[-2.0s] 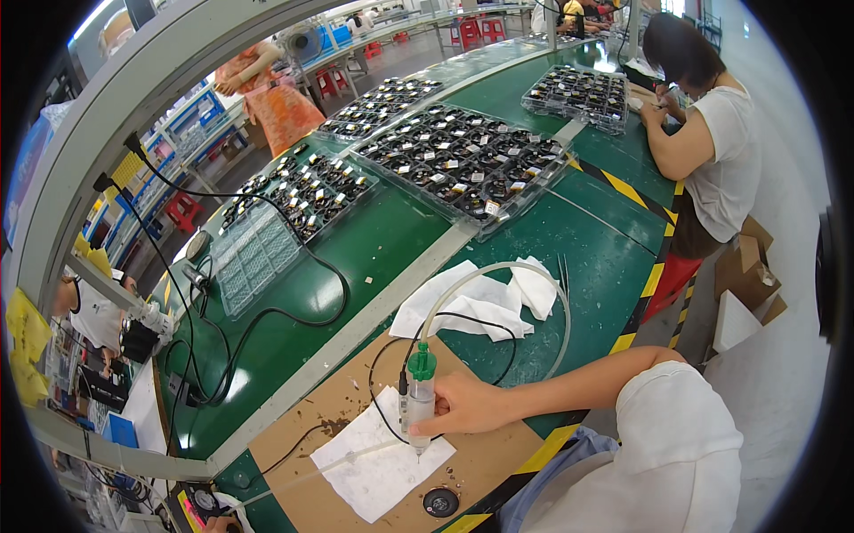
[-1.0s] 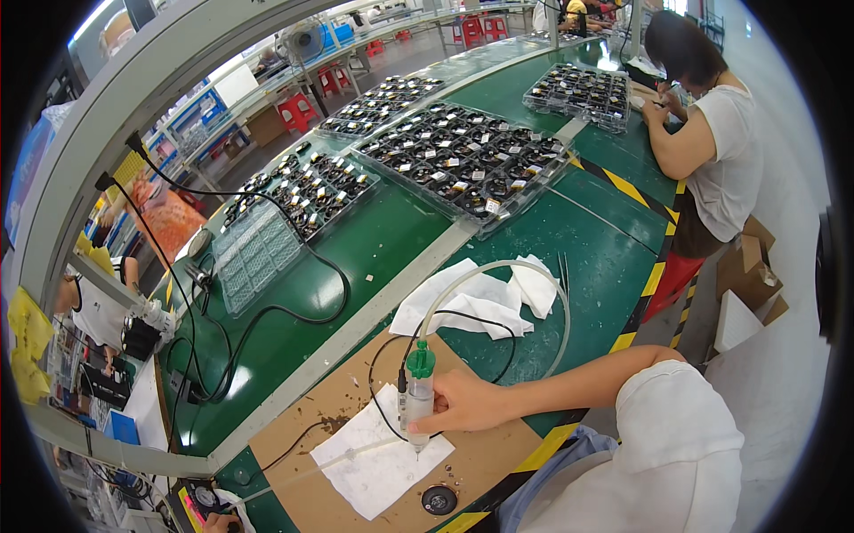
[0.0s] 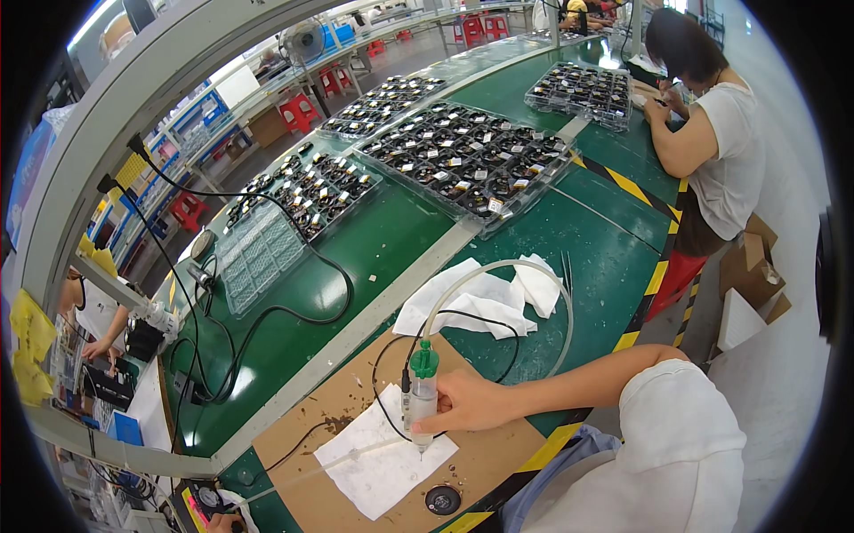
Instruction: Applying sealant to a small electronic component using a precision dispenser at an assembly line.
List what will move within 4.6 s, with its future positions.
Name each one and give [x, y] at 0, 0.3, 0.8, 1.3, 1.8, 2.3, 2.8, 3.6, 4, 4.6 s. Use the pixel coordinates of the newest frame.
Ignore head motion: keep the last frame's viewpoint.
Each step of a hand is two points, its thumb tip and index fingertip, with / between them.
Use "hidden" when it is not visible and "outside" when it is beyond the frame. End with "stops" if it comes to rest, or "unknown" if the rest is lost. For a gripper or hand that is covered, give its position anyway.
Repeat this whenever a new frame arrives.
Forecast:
green-capped dispenser syringe with hose: [423, 396] [422, 396] [425, 397] [432, 388] [436, 388] [422, 387] [365, 382] [358, 399] stops
small white wiping cloth: [538, 284] [538, 284] [538, 284] [538, 284] [538, 284] [538, 284] [538, 284] [540, 276] [541, 255] [475, 409]
left hand: [235, 521]/[232, 512] [234, 519]/[231, 511] [232, 514]/[233, 509] [231, 506]/[236, 498] [206, 522]/[233, 468] unknown
right hand: [415, 431]/[418, 412] [414, 431]/[415, 410] [417, 432]/[420, 413] [438, 408]/[440, 394] [443, 395]/[447, 382] [433, 394]/[438, 376] [395, 397]/[376, 364] [542, 294]/[530, 256] [552, 265]/[538, 248] [480, 409]/[474, 410]

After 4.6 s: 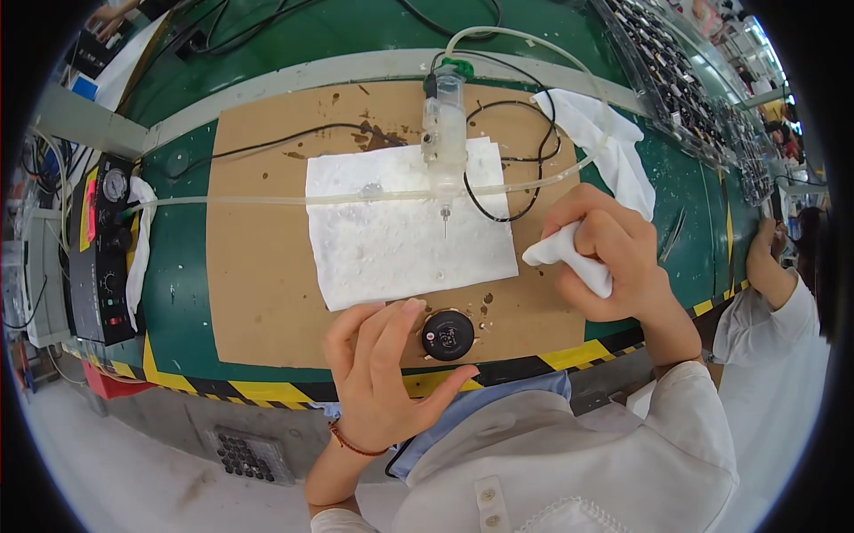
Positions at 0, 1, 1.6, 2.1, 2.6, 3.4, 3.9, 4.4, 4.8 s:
small white wiping cloth: [571, 256] [522, 294] [520, 291] [524, 289] [517, 289] [524, 283] [485, 279] [490, 272] [492, 275]
round black smartwatch case: [447, 334] [447, 338] [446, 341] [372, 375] [353, 367] [242, 349] [287, 326] [340, 320] [381, 315]
left hand: [462, 363]/[419, 303] [452, 367]/[419, 298] [451, 367]/[423, 298] [406, 392]/[289, 344] [381, 387]/[278, 324] [200, 391]/[266, 285] [299, 342]/[243, 318] [383, 344]/[339, 299] [393, 335]/[345, 278]
right hand: [578, 261]/[593, 257] [532, 305]/[522, 282] [522, 300]/[518, 278] [522, 298]/[522, 278] [521, 297]/[520, 278] [526, 292]/[526, 266] [488, 304]/[474, 274] [485, 295]/[482, 263] [484, 295]/[479, 267]

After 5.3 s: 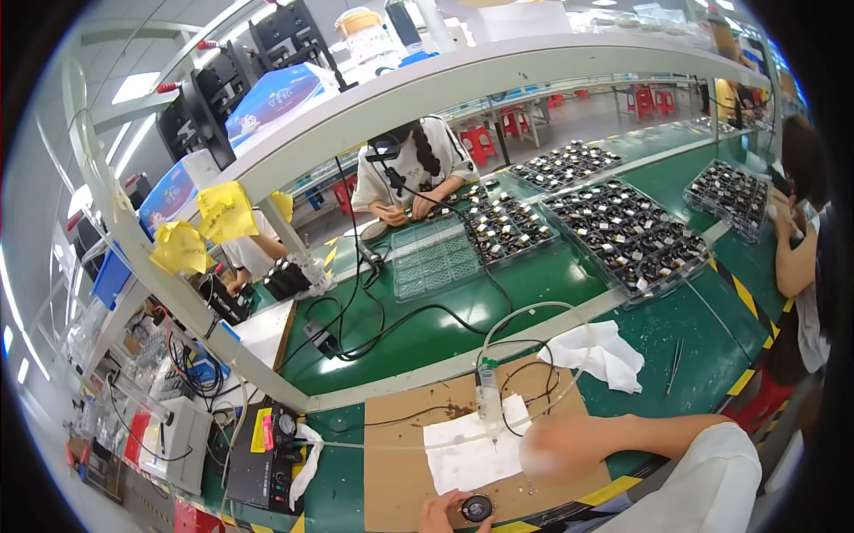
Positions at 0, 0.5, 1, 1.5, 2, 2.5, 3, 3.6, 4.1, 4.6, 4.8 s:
white syringe with yellow tip: hidden [418, 10] [418, 10] [451, 36] outside [492, 195] [592, 205] [746, 272] stops
left hand: [492, 514]/[462, 494] [485, 516]/[451, 495] [492, 512]/[460, 485] [472, 509]/[445, 490] [470, 511]/[446, 492] [474, 510]/[454, 490] [470, 513]/[451, 494] [447, 512]/[447, 505] [451, 514]/[452, 508] outside/[468, 528] outside/[465, 522]
right hand: [545, 475]/[537, 459] [542, 477]/[532, 461] [518, 176]/[507, 135] [431, 21]/[448, 8] outside [506, 205]/[485, 169] [572, 225]/[577, 187] [746, 260]/[751, 250] stops

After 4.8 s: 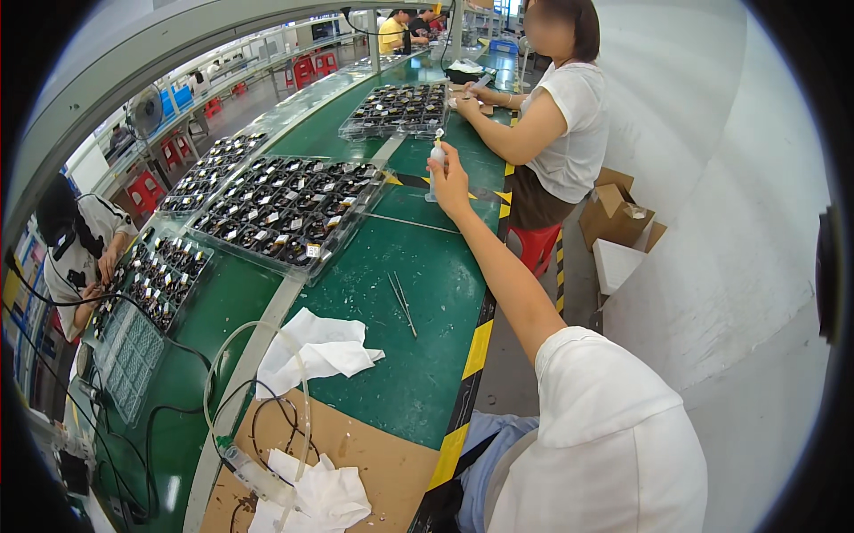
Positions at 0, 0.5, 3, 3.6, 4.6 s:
white syringe with yellow tip: [436, 168] [436, 173] [447, 185] stops
right hand: [428, 162]/[438, 145] [429, 166]/[439, 150] [448, 155]/[449, 151] stops

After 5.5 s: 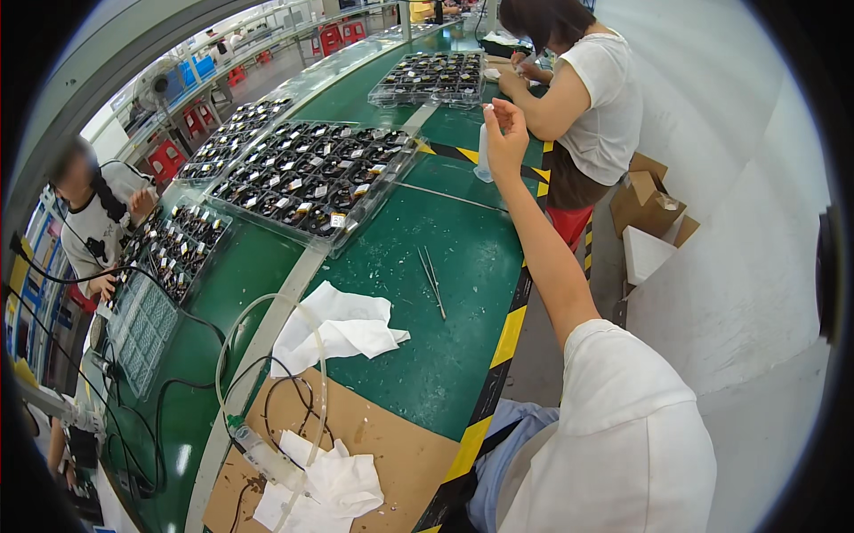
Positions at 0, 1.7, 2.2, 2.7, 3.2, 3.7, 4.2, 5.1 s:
white syringe with yellow tip: [484, 148] [494, 151] [511, 148] [497, 146] [484, 151] [489, 154] stops
right hand: [489, 109]/[493, 103] [499, 109]/[503, 105] [514, 108]/[515, 100] [508, 108]/[506, 99] [492, 109]/[495, 101] [502, 109]/[498, 101] [515, 108]/[498, 98] [497, 100]/[495, 95]

